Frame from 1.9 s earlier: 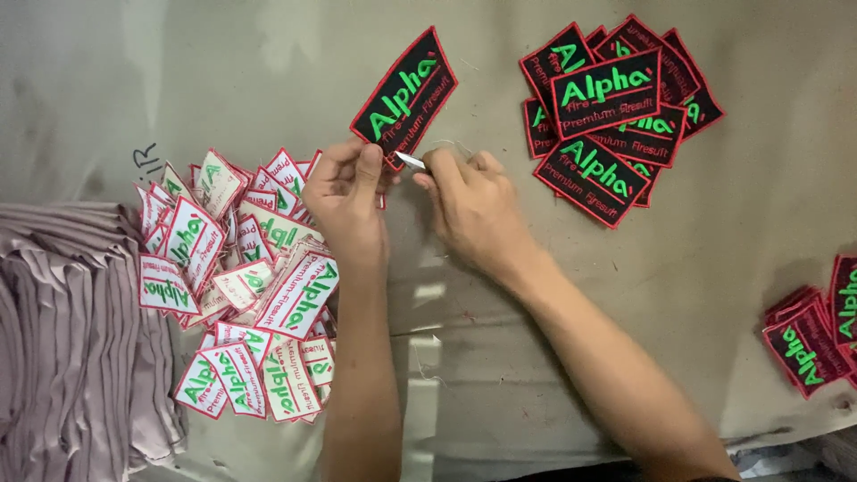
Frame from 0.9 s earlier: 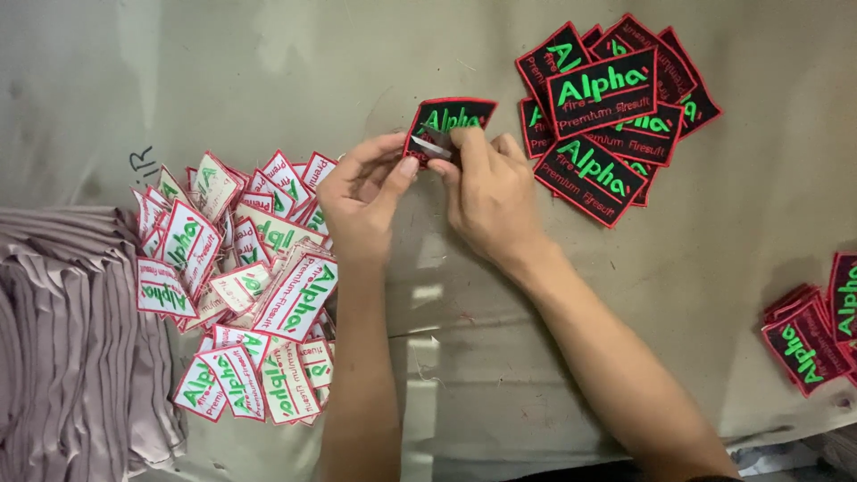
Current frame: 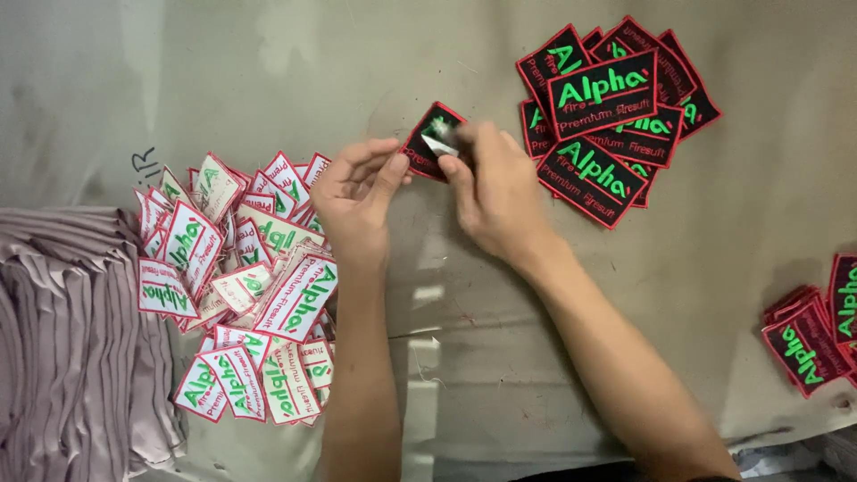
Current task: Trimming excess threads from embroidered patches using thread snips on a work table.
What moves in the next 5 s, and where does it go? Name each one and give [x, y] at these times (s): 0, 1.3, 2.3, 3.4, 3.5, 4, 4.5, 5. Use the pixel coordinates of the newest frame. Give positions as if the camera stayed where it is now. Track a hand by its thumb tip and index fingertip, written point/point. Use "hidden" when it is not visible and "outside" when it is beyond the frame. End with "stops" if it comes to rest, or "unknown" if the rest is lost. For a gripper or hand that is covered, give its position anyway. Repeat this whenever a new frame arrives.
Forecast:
black Alpha patch with red border: [439, 141] [424, 169] [423, 173] [428, 183] [428, 183] [424, 179] stops
metal thread snips: [446, 145] [442, 144] [437, 149] [463, 142] [464, 142] [435, 155] stops
left hand: [404, 156]/[396, 143] [403, 153]/[400, 139] [405, 154]/[404, 137] [414, 158]/[415, 143] stops
right hand: [445, 154]/[454, 142] [430, 155]/[450, 138] [427, 162]/[447, 149] [456, 154]/[467, 137] [456, 158]/[467, 135] [424, 170]/[443, 151] [431, 164]/[443, 164] [429, 166]/[440, 152]

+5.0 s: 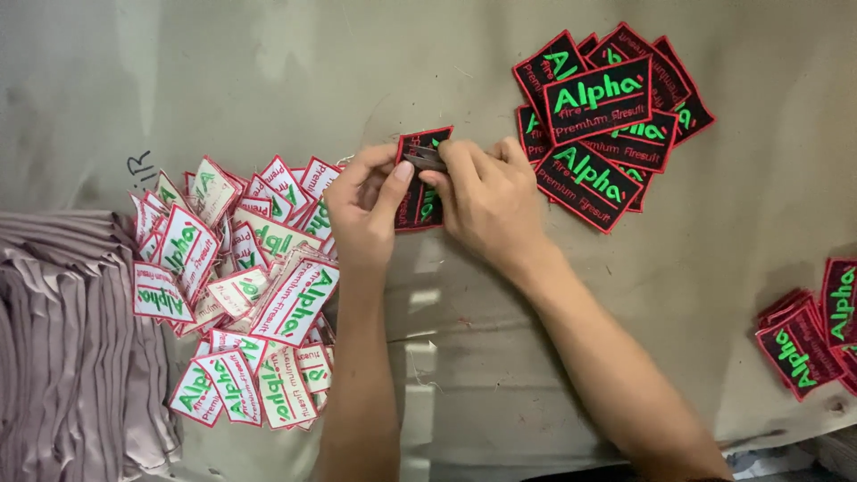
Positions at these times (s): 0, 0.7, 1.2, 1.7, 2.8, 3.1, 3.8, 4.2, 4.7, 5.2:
black Alpha patch with red border: [422, 181] [422, 181] [422, 182] [419, 184] [407, 200] [401, 200] [417, 201] stops
metal thread snips: [428, 159] [428, 160] [429, 162] [423, 161] [456, 175] [446, 181] [432, 158] [427, 157] [431, 152] [437, 151]
left hand: [408, 162]/[411, 150] [409, 165]/[412, 154] [405, 163]/[411, 150] [406, 165]/[411, 155] [366, 150]/[383, 145] [347, 149]/[385, 156] [398, 156]/[406, 150] [400, 157]/[410, 160] [383, 152]/[396, 151] [389, 156]/[400, 148]
right hand: [426, 171]/[437, 156] [425, 169]/[439, 166] [421, 173]/[438, 163] [422, 169]/[436, 165] [423, 167]/[425, 169] [425, 176]/[431, 176] [424, 169]/[437, 150] [433, 164]/[433, 163] [428, 163]/[441, 155] [431, 162]/[442, 147]

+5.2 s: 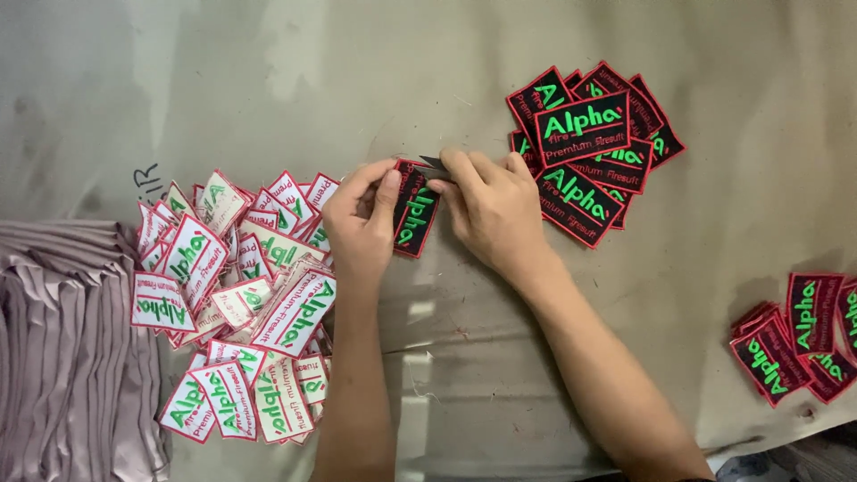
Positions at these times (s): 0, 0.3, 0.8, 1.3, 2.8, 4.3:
black Alpha patch with red border: [415, 209] [419, 211] [420, 211] [421, 213] [425, 215] [414, 190]
metal thread snips: [437, 169] [438, 170] [430, 176] [432, 174] [442, 170] [466, 186]
left hand: [393, 172]/[403, 166] [400, 175]/[407, 168] [399, 175]/[408, 168] [404, 176]/[408, 173] [409, 178]/[415, 173] [380, 172]/[375, 151]
right hand: [431, 179]/[441, 165] [429, 182]/[439, 168] [430, 187]/[430, 172] [440, 178]/[435, 173] [437, 174]/[445, 166] [434, 201]/[452, 203]

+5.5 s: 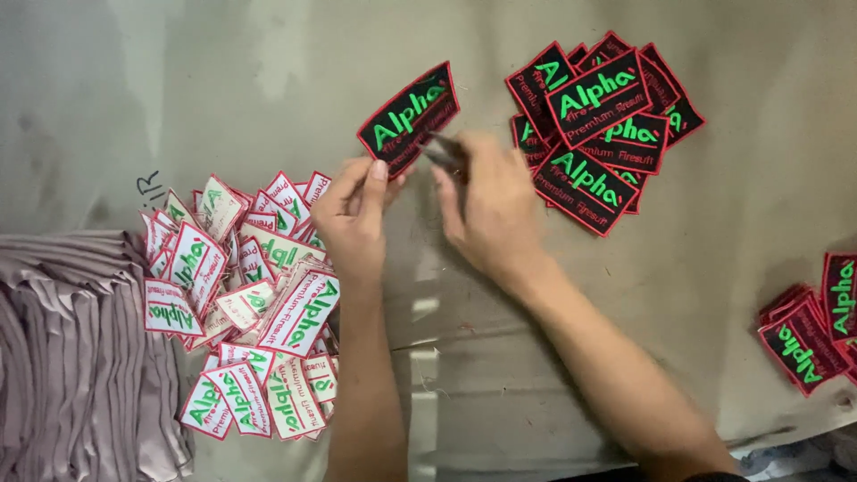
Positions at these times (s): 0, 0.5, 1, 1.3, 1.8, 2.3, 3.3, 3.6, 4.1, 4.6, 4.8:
black Alpha patch with red border: [410, 120] [404, 117] [405, 113] [406, 113] [410, 108] [410, 111] [415, 138] [410, 141] [407, 140] stops
metal thread snips: [447, 157] [420, 176] [419, 176] [420, 177] [424, 175] [417, 174] [431, 168] [423, 174] stops
left hand: [378, 164]/[392, 165] [376, 163]/[389, 160] [376, 164]/[389, 165] [379, 166]/[390, 169] [383, 167]/[394, 172] [385, 165]/[398, 177] [386, 179]/[386, 188] [385, 169]/[379, 155] stops
right hand: [434, 167]/[453, 138] [414, 195]/[425, 170] [416, 193]/[423, 170] [416, 193]/[425, 172] [419, 194]/[432, 173] [423, 186]/[426, 179] [423, 187]/[436, 165] [414, 189]/[428, 168] [417, 193]/[430, 167] [421, 190]/[429, 178] [420, 189]/[427, 180]

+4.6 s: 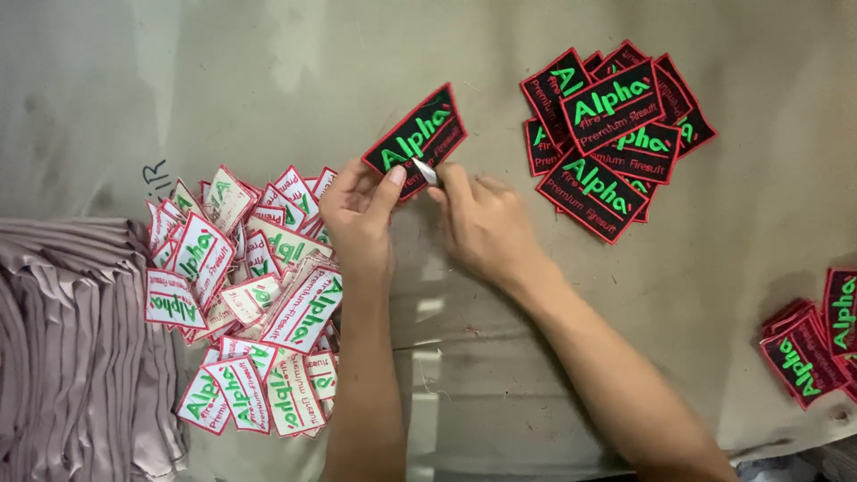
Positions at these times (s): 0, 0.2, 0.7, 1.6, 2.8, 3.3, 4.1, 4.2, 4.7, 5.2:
black Alpha patch with red border: [416, 141] [418, 135] [420, 136] [398, 138] [403, 143] [399, 142] [401, 129] [402, 130] [402, 134] [408, 134]
left hand: [400, 170]/[390, 154] [396, 169]/[389, 149] [402, 171]/[395, 150] [364, 161]/[360, 139] [407, 170]/[380, 153] [401, 167]/[372, 151] [390, 166]/[392, 156] [388, 167]/[390, 157] [390, 164]/[394, 156] [393, 166]/[399, 157]

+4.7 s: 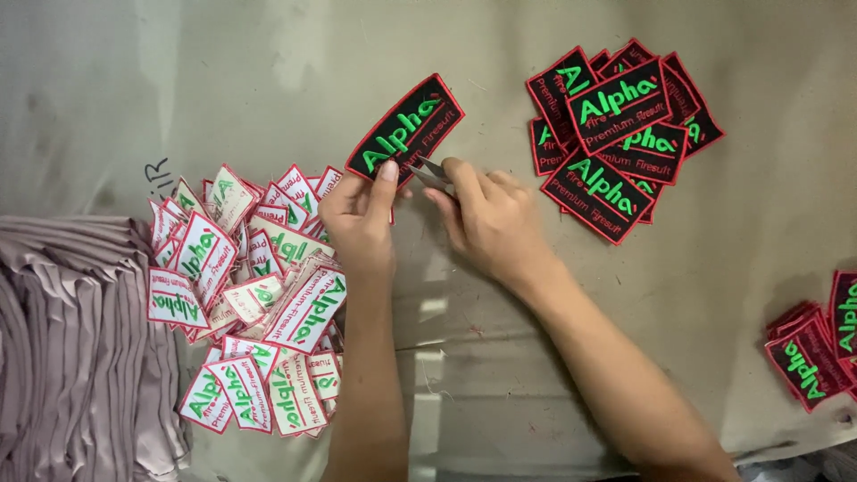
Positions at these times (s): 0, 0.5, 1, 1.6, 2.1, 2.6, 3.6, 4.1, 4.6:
black Alpha patch with red border: [406, 133] [412, 133] [412, 136] [413, 128] [415, 132] [423, 133] [431, 139] [420, 152] [401, 161]
metal thread snips: [435, 175] [439, 176] [436, 174] [430, 177] [435, 173] [442, 167] [442, 172] [501, 170] [479, 177]
left hand: [393, 164]/[398, 155] [397, 165]/[403, 156] [397, 170]/[401, 159] [397, 166]/[403, 159] [398, 164]/[406, 159] [408, 168]/[409, 161] [424, 175]/[423, 165] [401, 167]/[407, 163] [426, 167]/[421, 177]
right hand: [432, 189]/[443, 172] [436, 193]/[447, 177] [434, 187]/[445, 175] [427, 196]/[441, 181] [431, 189]/[444, 175] [437, 186]/[450, 161] [439, 189]/[451, 170] [467, 165]/[488, 141] [446, 178]/[456, 174]

